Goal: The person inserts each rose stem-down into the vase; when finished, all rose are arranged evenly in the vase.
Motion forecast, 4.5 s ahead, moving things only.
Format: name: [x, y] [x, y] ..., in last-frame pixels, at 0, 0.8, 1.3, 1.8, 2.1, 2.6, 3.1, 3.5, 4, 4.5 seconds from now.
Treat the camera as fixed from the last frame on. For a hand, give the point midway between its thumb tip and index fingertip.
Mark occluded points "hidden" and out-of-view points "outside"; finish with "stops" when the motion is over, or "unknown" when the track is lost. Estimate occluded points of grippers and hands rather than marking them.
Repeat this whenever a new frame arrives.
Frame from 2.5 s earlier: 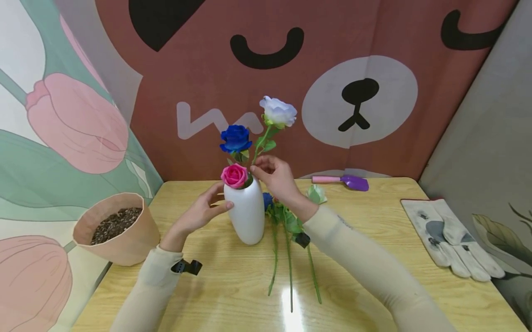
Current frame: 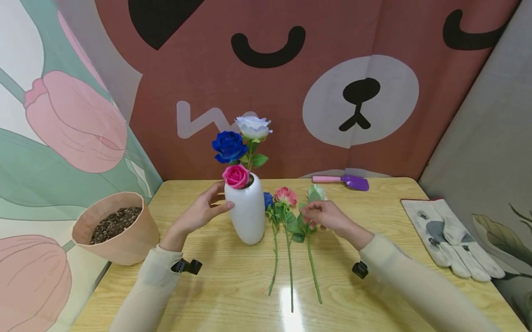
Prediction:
pale green rose: [308, 227] [308, 227] [309, 218] [310, 216] [313, 209] [316, 193] [332, 170] [345, 161] [349, 150] [349, 142]
right hand: [306, 213] [312, 229] [310, 235] [313, 229] [316, 220] [318, 205] [325, 186] [334, 170] [334, 155] [328, 147]

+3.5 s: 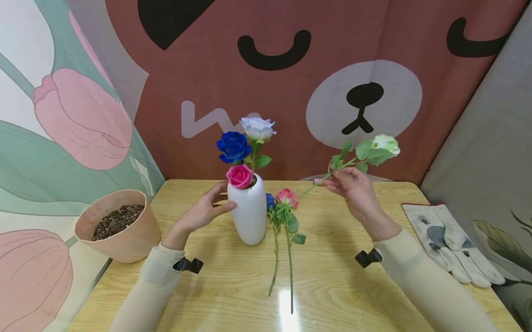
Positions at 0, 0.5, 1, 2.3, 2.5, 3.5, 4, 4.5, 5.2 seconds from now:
pale green rose: [349, 163] [354, 151] [354, 144] [309, 141] [300, 141] [282, 142] [260, 136] [264, 138] [264, 138]
right hand: [337, 172] [337, 157] [332, 150] [287, 158] [278, 159] [266, 163] [258, 170] [258, 165] [259, 163]

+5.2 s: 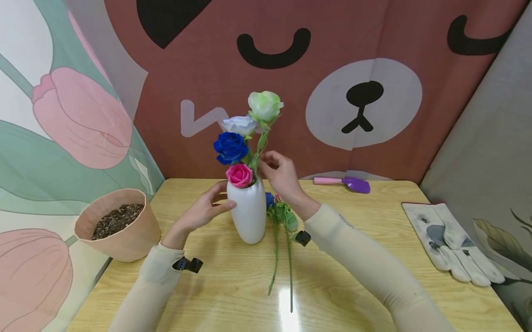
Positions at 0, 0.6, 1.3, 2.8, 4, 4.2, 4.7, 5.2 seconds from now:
right hand: [258, 162] [259, 159] [253, 163] [277, 190] [293, 230] stops

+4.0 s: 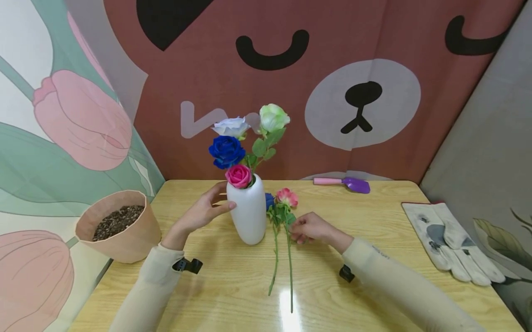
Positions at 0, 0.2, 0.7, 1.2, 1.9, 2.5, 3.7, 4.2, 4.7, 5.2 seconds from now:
pink and cream rose: [287, 219] [287, 219] [287, 219] [286, 218] [284, 219] [288, 211] [320, 161] [342, 148] [351, 135] [350, 129]
right hand: [293, 231] [294, 233] [294, 238] [294, 234] [292, 239] [295, 227] [310, 180] [324, 160] [329, 149] [322, 145]

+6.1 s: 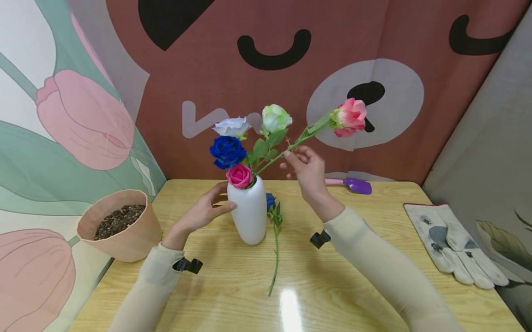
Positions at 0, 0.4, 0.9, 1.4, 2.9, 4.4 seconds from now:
pink and cream rose: [317, 127] [311, 124] [308, 122] [301, 117] [276, 124] [250, 134]
right hand: [290, 152] [286, 149] [282, 149] [282, 148] [266, 154] [252, 165]

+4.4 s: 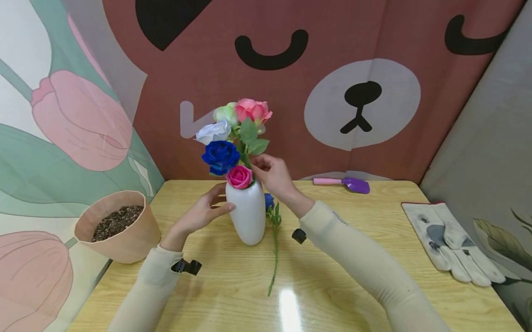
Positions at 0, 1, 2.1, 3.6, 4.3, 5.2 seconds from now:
small blue rose: [275, 222] [275, 222] [275, 222] [275, 223] [277, 220] [279, 211]
right hand: [251, 166] [272, 187] [275, 231] [278, 239] [281, 237] [283, 221]

